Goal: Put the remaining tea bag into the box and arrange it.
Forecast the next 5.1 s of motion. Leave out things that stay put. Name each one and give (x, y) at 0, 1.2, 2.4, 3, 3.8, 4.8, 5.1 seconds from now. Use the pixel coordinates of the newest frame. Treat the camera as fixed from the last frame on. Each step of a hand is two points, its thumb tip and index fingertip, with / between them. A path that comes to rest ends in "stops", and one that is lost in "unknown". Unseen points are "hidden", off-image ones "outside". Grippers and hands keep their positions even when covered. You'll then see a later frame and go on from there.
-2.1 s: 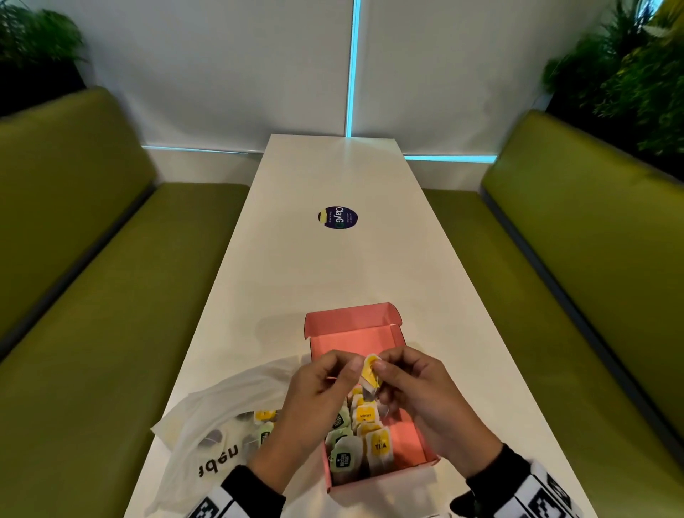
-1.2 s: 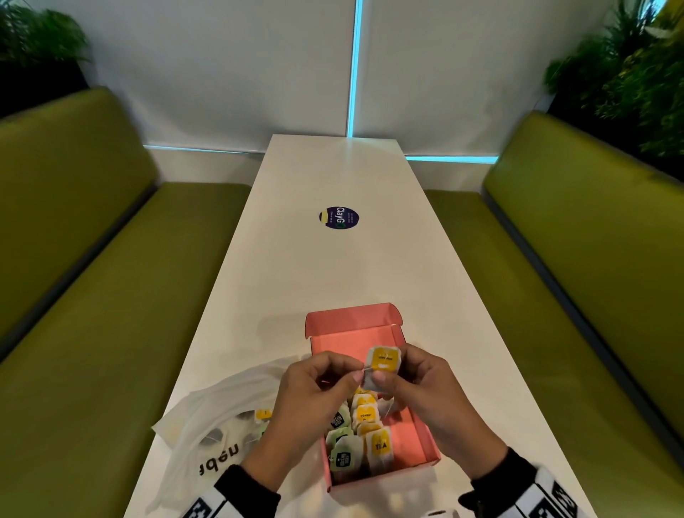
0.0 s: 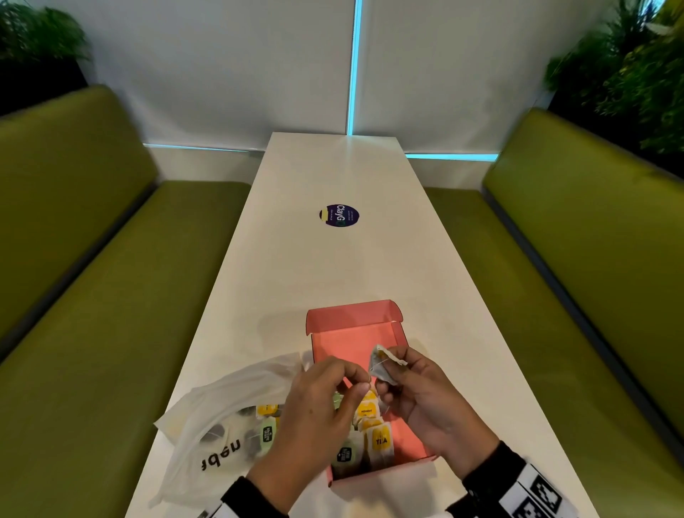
translucent white plastic bag: (226, 427) (226, 427) (226, 427) (227, 426) (232, 421) (238, 411) (236, 418)
tea bag with amber tag: (386, 365) (377, 395) (392, 402) stops
bunch of tea bags: hidden hidden hidden hidden hidden (249, 427) (275, 401)
left hand: (370, 386)/(366, 391) (370, 409)/(372, 397) (355, 462)/(348, 454) (183, 477)/(200, 430) (199, 453)/(203, 386) (225, 440)/(211, 386) (245, 437)/(222, 387)
right hand: (379, 362)/(380, 360) (393, 387)/(396, 386) (402, 404)/(404, 386) (241, 431)/(239, 391) (253, 452)/(238, 425) (253, 430)/(227, 415) (274, 398)/(268, 377)

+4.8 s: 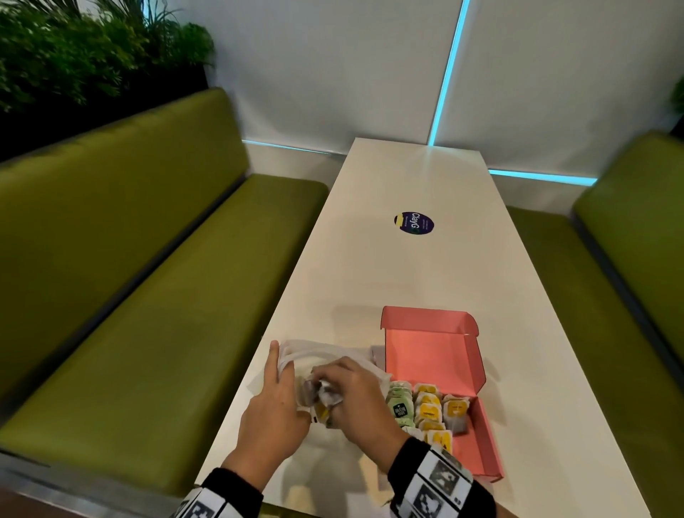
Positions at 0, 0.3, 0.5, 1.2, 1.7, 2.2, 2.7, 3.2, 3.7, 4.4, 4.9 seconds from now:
translucent white plastic bag: (315, 382) (312, 388) (320, 394) (325, 392) stops
bunch of tea bags: (324, 398) (356, 378) (384, 364) (417, 389) (422, 390) (412, 395) (412, 398) (417, 385) (404, 439) (406, 464) (408, 459)
tea bag with amber tag: hidden hidden hidden hidden hidden (444, 369) (462, 358) (455, 367) (488, 423) (459, 412) (458, 419)
left hand: (299, 405)/(293, 355) (318, 407)/(302, 359) (326, 415)/(326, 396) (411, 342)/(432, 339) (440, 364)/(449, 363) (428, 371)/(439, 348) (426, 370)/(436, 363) (456, 385)/(446, 388) (430, 449)/(426, 429) (421, 462)/(417, 445) (421, 463)/(417, 447)
right hand: (326, 402)/(306, 383) (354, 376)/(353, 355) (380, 368)/(385, 343) (396, 372)/(427, 359) (426, 363)/(426, 354) (454, 366)/(453, 370) (473, 349)/(472, 348) (455, 368)/(463, 342) (485, 407)/(480, 406) (458, 442)/(457, 409) (450, 473)/(466, 456)

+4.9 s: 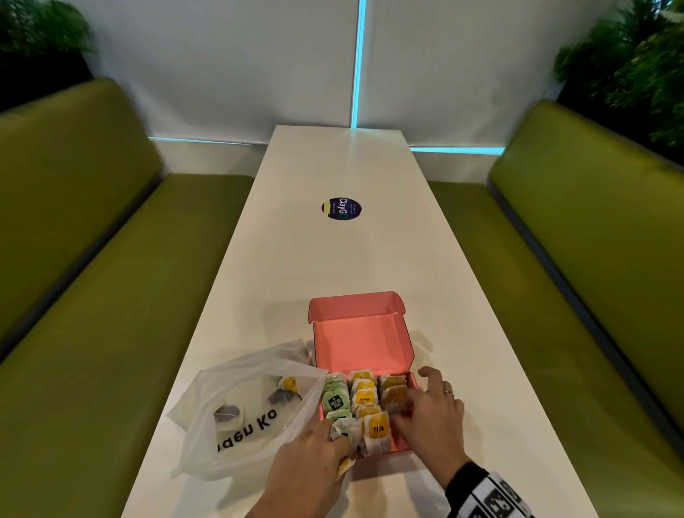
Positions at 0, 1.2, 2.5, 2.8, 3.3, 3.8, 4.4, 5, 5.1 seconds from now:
bunch of tea bags: (345, 453) (339, 438) (337, 426) (334, 423) (334, 421) (338, 429) (341, 422) (344, 439) (343, 444)
tea bag with amber tag: hidden (376, 388) (388, 387) (392, 388) (389, 388) (387, 400) (384, 390) (416, 398) (412, 421)
left hand: (356, 454)/(354, 438) (364, 415)/(372, 396) (375, 414)/(378, 412) (373, 414)/(375, 405) (389, 450)/(365, 397) (378, 419)/(380, 410) (383, 422)/(375, 419) (369, 447)/(374, 438) (366, 450)/(369, 428)
right hand: (392, 452)/(404, 432) (381, 382)/(384, 385) (378, 405)/(380, 399) (383, 412)/(384, 401) (378, 413)/(378, 402) (390, 416)/(381, 359) (392, 380)/(396, 392) (415, 400)/(417, 400) (413, 417)/(407, 415)

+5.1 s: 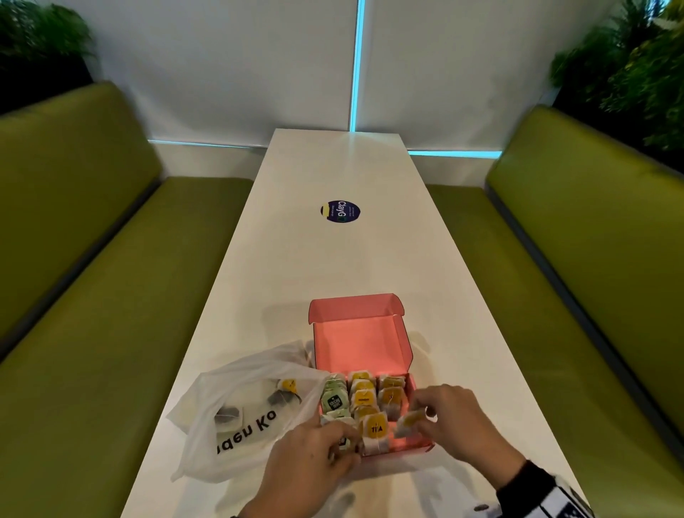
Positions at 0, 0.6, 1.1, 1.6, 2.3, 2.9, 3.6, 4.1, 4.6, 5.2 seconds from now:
bunch of tea bags: (342, 445) hidden hidden hidden hidden (338, 425) (330, 442) (328, 455) (324, 434) hidden
tea bag with amber tag: (410, 422) (399, 415) (399, 415) (395, 406) (390, 406) hidden hidden hidden hidden hidden
tea bag with green tag: hidden hidden hidden hidden hidden hidden (363, 398) (364, 424) (366, 416) (364, 433)
left hand: (365, 451)/(368, 429) (355, 455)/(360, 439) (353, 457)/(358, 440) (357, 459)/(364, 445) (354, 460)/(364, 445) (332, 374)/(365, 383) (338, 382)/(358, 420) (357, 414)/(360, 442) (363, 423)/(351, 445) (344, 416)/(344, 399)
right hand: (411, 418)/(406, 416) (398, 405)/(396, 392) (405, 444)/(409, 419) (392, 408)/(397, 394) (383, 412)/(387, 387) (339, 455)/(336, 394) (376, 397)/(378, 385) (373, 419)/(374, 409) (382, 441)/(381, 413) (356, 444)/(356, 437)

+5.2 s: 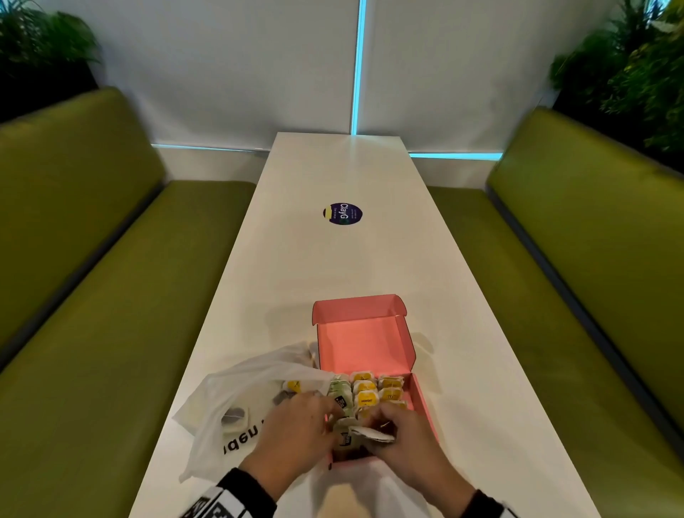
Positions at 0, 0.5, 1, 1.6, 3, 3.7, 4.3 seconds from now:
pink cardboard box: (370, 377) (370, 377) (370, 377) (370, 377) (383, 379) (389, 382) (384, 379)
tea bag with green tag: (369, 433) (359, 449) (347, 449) (345, 451) (352, 426) (349, 426) (346, 424)
left hand: (349, 416)/(349, 399) (345, 424)/(338, 418) (342, 419)/(336, 412) (344, 417)/(336, 411) (325, 388)/(345, 401) (354, 447)/(342, 390) (358, 446)/(346, 385)
right hand: (361, 444)/(361, 437) (351, 454)/(345, 446) (362, 443)/(355, 443) (361, 445)/(360, 443) (373, 452)/(373, 441) (351, 452)/(355, 424) (353, 472)/(358, 449)

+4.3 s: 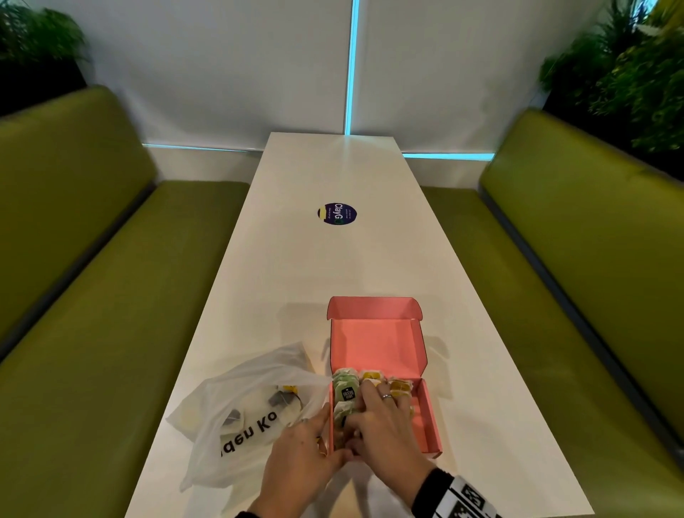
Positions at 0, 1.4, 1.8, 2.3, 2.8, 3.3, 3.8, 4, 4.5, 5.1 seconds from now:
bunch of tea bags: (320, 441) (330, 425) (330, 413) (332, 420) (321, 410) (314, 408) (314, 401) (318, 401) (328, 400) (335, 410)
tea bag with yellow tag: hidden (354, 411) (365, 401) (364, 400) (368, 389) (374, 384) (381, 376) (377, 381) (382, 374) (377, 378)
left hand: (355, 446)/(342, 385) (349, 403)/(356, 398) (365, 408)/(365, 388) (371, 423)/(366, 421) (358, 407)/(355, 388) (344, 401)/(345, 399) (344, 388)/(344, 368) (348, 373)/(364, 371) (354, 383)/(359, 387) (371, 385)/(380, 370)
right hand: (350, 472)/(355, 448) (367, 414)/(352, 402) (369, 397)/(370, 384) (369, 389)/(372, 380) (365, 393)/(372, 393) (364, 402)/(362, 390) (372, 391)/(365, 379) (368, 396)/(364, 383) (378, 382)/(377, 378) (365, 390)/(369, 386)

